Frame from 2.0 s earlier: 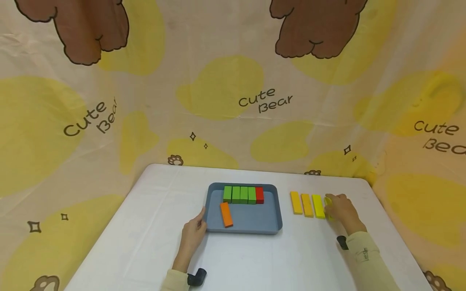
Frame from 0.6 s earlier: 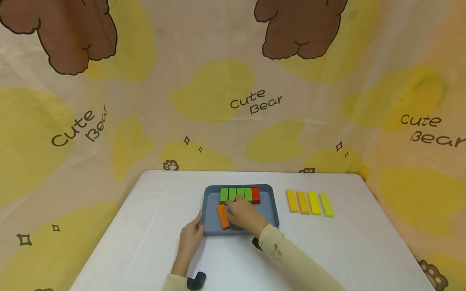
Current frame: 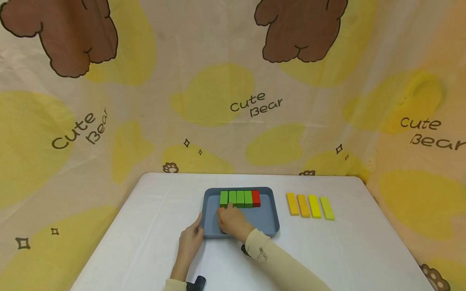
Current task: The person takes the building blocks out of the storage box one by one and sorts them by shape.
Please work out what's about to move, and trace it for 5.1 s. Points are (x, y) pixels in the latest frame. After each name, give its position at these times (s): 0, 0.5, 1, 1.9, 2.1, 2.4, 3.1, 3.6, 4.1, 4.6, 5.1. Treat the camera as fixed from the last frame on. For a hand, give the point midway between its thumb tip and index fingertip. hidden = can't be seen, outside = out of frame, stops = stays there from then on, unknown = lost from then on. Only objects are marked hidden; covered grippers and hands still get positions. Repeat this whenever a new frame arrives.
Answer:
flat orange block: (222, 218) (222, 217) (228, 211) (241, 199) (259, 195) (293, 190) (333, 199) (335, 204) (335, 205) (335, 205) (337, 209)
right hand: (218, 220) (217, 220) (217, 222) (237, 200) (255, 194) (287, 190) (329, 199) (331, 205) (332, 206) (332, 205) (323, 199)

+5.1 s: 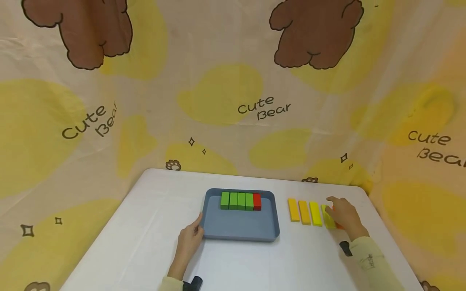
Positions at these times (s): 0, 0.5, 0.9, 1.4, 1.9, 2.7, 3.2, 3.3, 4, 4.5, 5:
red block: (257, 201) (257, 201) (257, 201) (255, 205) hidden hidden hidden hidden (278, 203) (294, 223) (294, 226)
right hand: (325, 206) (282, 195) (256, 196) (251, 198) (252, 200) (252, 205) (252, 205) (251, 205) (274, 204) (290, 225) (291, 229)

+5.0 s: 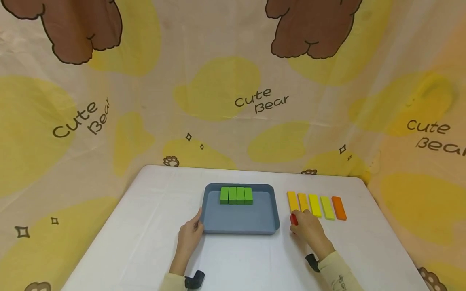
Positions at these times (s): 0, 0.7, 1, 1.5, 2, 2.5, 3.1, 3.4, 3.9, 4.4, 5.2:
green block: (248, 195) (248, 195) (248, 195) (248, 195) (245, 194) (244, 193) (245, 193) (245, 193) (249, 194) (267, 198) (308, 215)
right hand: (290, 223) (291, 216) (281, 201) (253, 192) (243, 197) (242, 196) (241, 197) (241, 196) (244, 196) (262, 197) (304, 216)

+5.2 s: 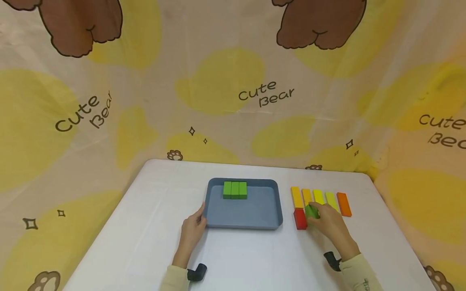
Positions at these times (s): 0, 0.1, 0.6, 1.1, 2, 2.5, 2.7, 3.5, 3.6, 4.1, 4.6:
green block: (312, 213) (312, 214) (312, 217) (311, 217) (312, 223) stops
right hand: (307, 213) (309, 215) (308, 218) (307, 218) (280, 192) (246, 187) (241, 188) (236, 192) stops

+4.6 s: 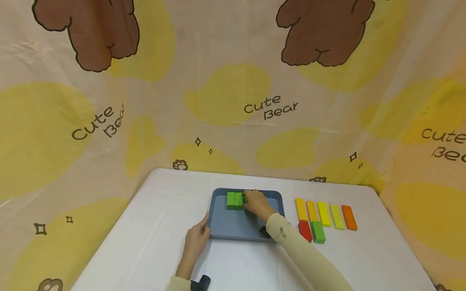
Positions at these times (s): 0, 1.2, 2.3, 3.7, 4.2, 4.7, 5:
green block: (245, 199) (324, 220) (329, 231) hidden (331, 235) stops
right hand: (243, 201) (318, 219) (325, 231) (314, 217) (281, 200) (245, 197) (237, 197)

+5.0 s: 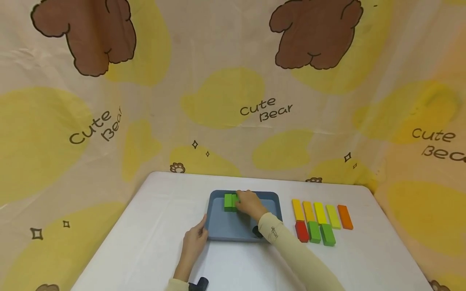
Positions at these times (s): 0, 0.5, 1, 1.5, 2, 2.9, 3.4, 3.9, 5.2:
green block: (234, 201) (234, 200) (233, 199) (234, 200) (241, 199) (319, 210) (336, 224) (337, 230) (338, 234)
right hand: (234, 199) (232, 203) (231, 204) (231, 205) (237, 203) (315, 208) (333, 223) (334, 228) (334, 229)

